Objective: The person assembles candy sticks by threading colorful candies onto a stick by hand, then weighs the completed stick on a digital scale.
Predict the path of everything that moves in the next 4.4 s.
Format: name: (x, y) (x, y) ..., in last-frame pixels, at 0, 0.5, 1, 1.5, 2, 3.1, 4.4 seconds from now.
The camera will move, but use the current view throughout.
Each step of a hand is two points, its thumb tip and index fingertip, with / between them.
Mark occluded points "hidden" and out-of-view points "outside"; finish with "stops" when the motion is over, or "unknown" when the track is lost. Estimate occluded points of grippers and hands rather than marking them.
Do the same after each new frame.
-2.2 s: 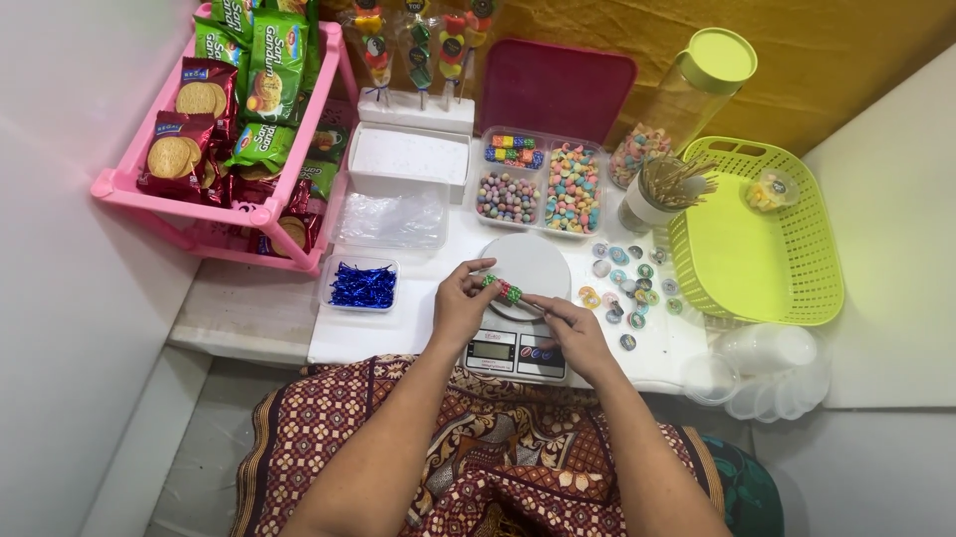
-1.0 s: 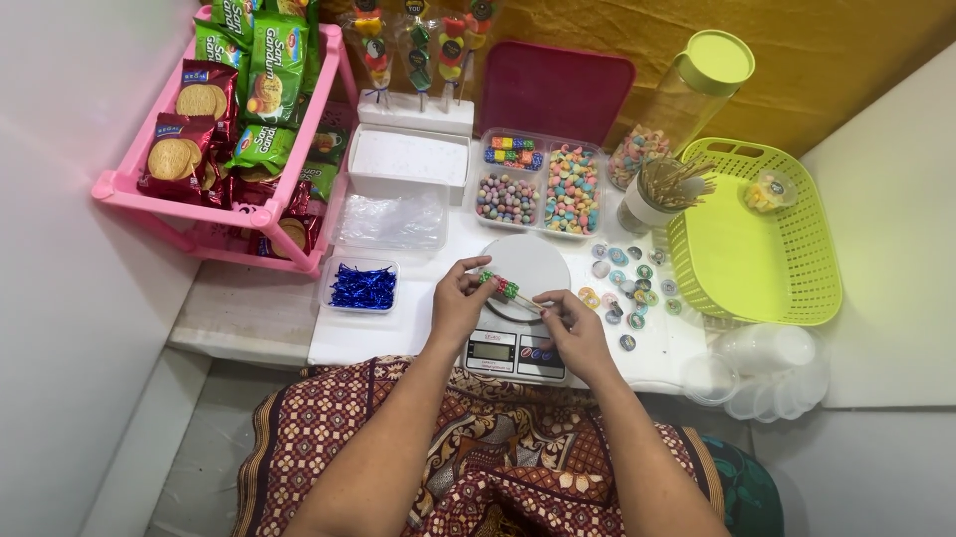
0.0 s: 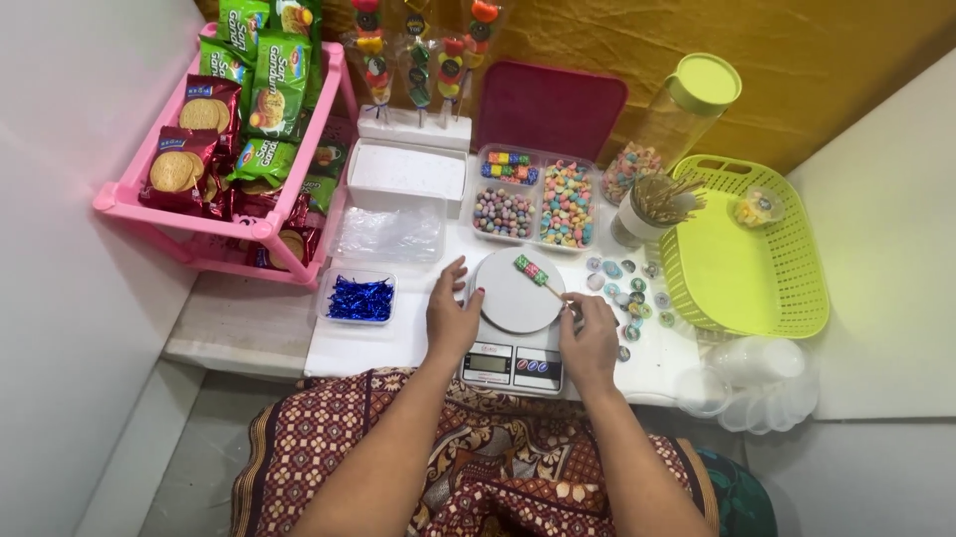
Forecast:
wooden skewer for blue and orange candies: hidden hidden (720, 160) (569, 305) (536, 300) (524, 294) (520, 306)
blue cube candy: hidden hidden hidden hidden hidden (494, 174) (475, 285)
orange cube candy: hidden hidden hidden hidden hidden (492, 184) (462, 284)
left hand: (480, 293)/(462, 262) (481, 295)/(473, 270) (481, 296)/(474, 271) (490, 296)/(488, 264) (505, 193)/(505, 173) (492, 192)/(493, 175) (466, 289)/(474, 277)
right hand: (567, 310)/(563, 301) (675, 186)/(676, 178) (748, 138)/(745, 136) (590, 311)/(601, 296) (547, 323)/(539, 312) (542, 328)/(533, 316) (559, 327)/(549, 317)

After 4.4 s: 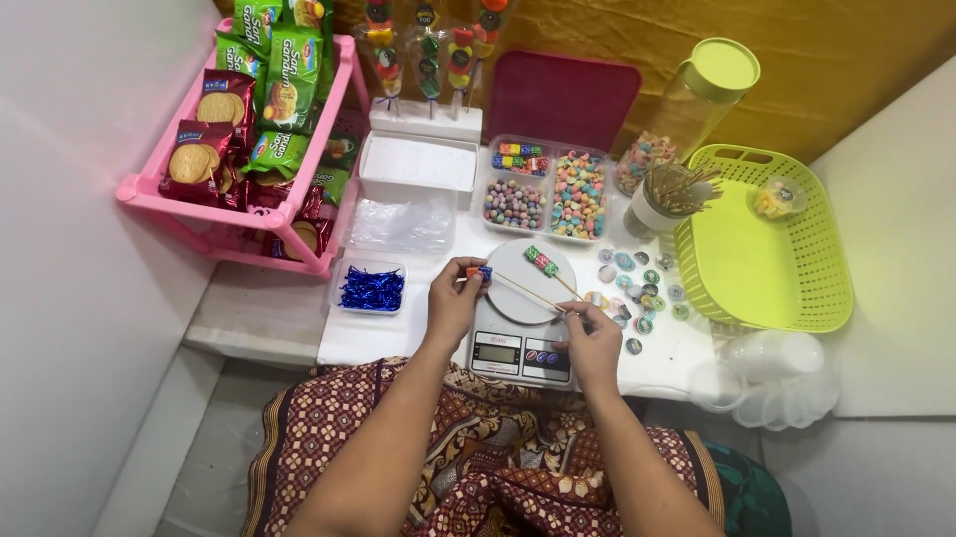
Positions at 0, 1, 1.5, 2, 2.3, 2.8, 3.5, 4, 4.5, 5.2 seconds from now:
blue cube candy: (485, 273) (487, 275) (495, 274) (499, 273) (504, 276) (511, 280) (521, 286) (519, 292) stops
orange cube candy: (472, 272) (474, 269) (477, 274) (481, 275) (487, 276) (492, 280) (502, 283) (489, 273) (492, 274) (497, 277)
left hand: (476, 277)/(485, 265) (478, 277)/(480, 257) (491, 281)/(482, 256) (496, 280)/(484, 258) (501, 284)/(489, 259) (507, 290)/(496, 264) (503, 295)/(501, 266) (480, 277)/(491, 258) (486, 281)/(493, 258) (490, 284)/(495, 259)
right hand: (570, 316)/(560, 306) (564, 318)/(554, 309) (563, 317)/(553, 309) (552, 321)/(540, 310) stops

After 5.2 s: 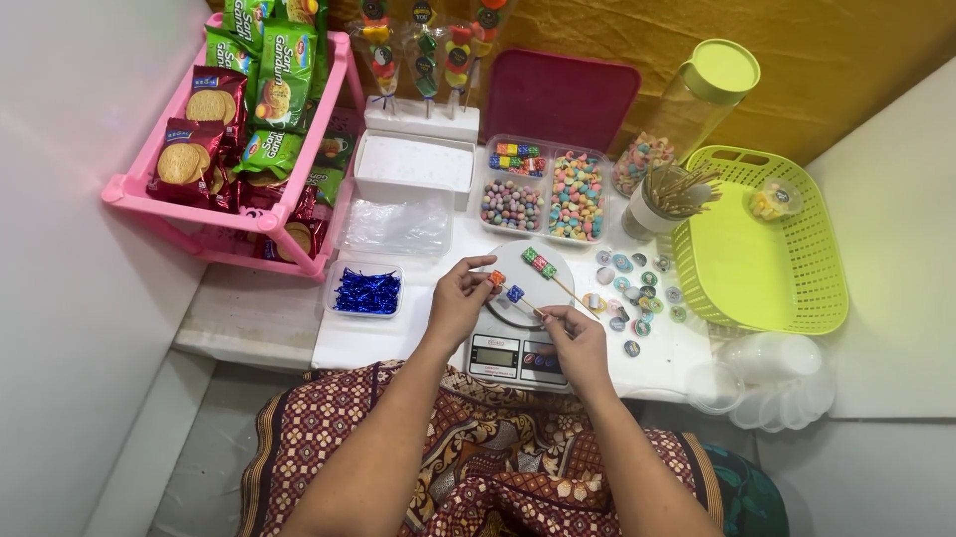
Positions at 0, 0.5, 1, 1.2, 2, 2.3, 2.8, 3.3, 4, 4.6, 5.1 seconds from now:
orange cube candy: (496, 277) (503, 282) (504, 286) (505, 287) (511, 291) (511, 291) (512, 290) (508, 291) stops
left hand: (489, 285)/(493, 260) (495, 289)/(496, 259) (498, 294)/(500, 261) (499, 296)/(500, 261) (503, 299)/(503, 262) (504, 299)/(503, 263) (503, 296)/(503, 261) (502, 289)/(498, 259) (503, 289)/(499, 260) (514, 300)/(508, 264) (511, 297)/(503, 261)

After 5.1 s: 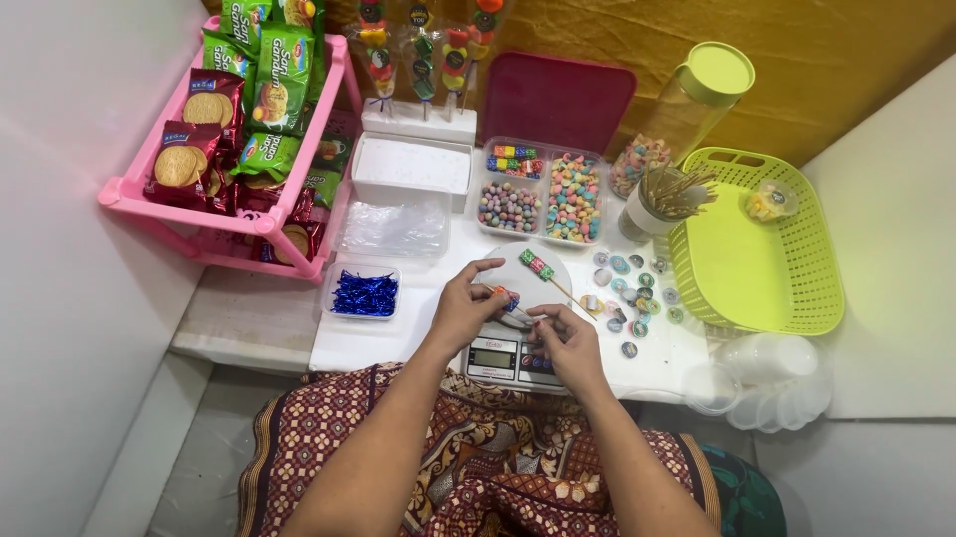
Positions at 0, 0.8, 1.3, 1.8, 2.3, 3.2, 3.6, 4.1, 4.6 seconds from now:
left hand: (509, 299)/(501, 262) (498, 269)/(491, 246) (524, 194)/(525, 175) (528, 164)/(522, 163) (514, 167)/(524, 148) (483, 289)/(473, 262) (489, 292)/(479, 263) (494, 298)/(490, 266) (494, 289)/(486, 270)

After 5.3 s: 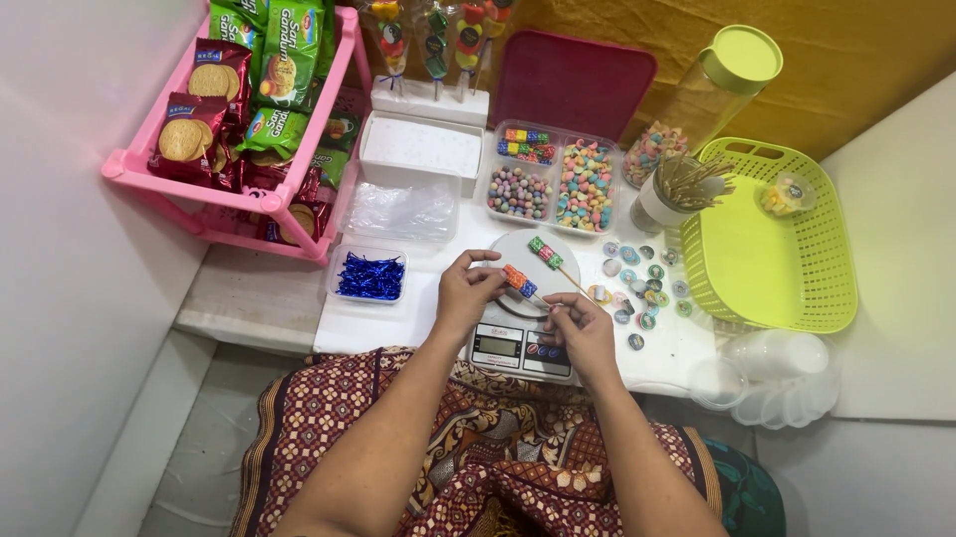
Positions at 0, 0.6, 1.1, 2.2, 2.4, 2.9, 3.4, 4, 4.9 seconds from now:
wooden skewer for blue and orange candies: (529, 291) (530, 289) (529, 290) (552, 279) (552, 279) (549, 274) stops
blue cube candy: (527, 289) (527, 287) (526, 287) (551, 276) (551, 277) (546, 271) stops
orange cube candy: (518, 280) (518, 278) (517, 279) (542, 268) (542, 268) (537, 262) stops
orange cube candy: (509, 272) (509, 271) (508, 272) (533, 261) (533, 261) (530, 254) stops
bare wooden skewer: hidden hidden hidden hidden hidden hidden hidden (755, 141) (539, 285)
left hand: (504, 278)/(498, 259) (505, 273)/(501, 266) (504, 272)/(502, 264) (491, 262)/(491, 246) (491, 263)/(491, 247) (497, 267)/(493, 249) (500, 265)/(493, 247) (495, 267)/(492, 246) (527, 220)/(530, 191)
right hand: (553, 310)/(545, 300) (552, 310)/(544, 299) (552, 314)/(537, 294) (585, 318)/(566, 289) (585, 313)/(573, 293) (575, 305)/(571, 296) (682, 222)/(677, 214) (780, 128)/(780, 125) (552, 313)/(541, 301)

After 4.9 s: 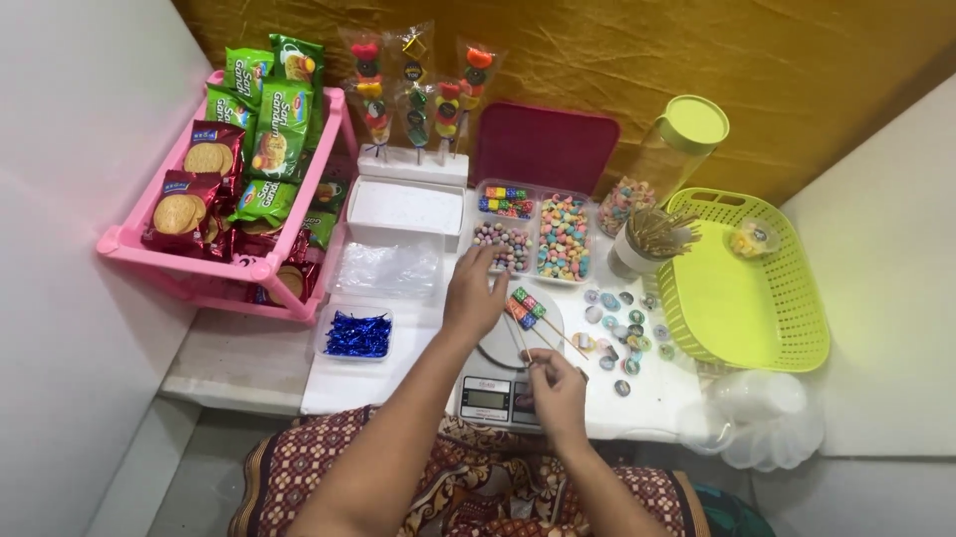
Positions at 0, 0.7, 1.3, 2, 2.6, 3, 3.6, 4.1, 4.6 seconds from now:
bare wooden skewer: (518, 339) (513, 321) (511, 329) (510, 341) (510, 339) (522, 340) (530, 357) (534, 356) hidden
orange cube candy: hidden hidden (492, 253) (477, 325) (467, 316) (466, 318) (521, 354) (483, 324) (472, 319)
left hand: (503, 277)/(504, 249) (503, 212)/(509, 204) (494, 257)/(496, 238) (471, 328)/(479, 318) (463, 321)/(471, 307) (464, 323)/(470, 307) (519, 361)/(515, 346) (479, 328)/(480, 317) (468, 320)/(470, 307)
right hand: (533, 366)/(522, 353) (533, 364)/(521, 350) (535, 364)/(521, 353) (538, 365)/(524, 356) (540, 366)/(527, 359) (545, 367)/(530, 362) (524, 365)/(528, 358) (526, 361)/(526, 381) (512, 389)/(522, 394)

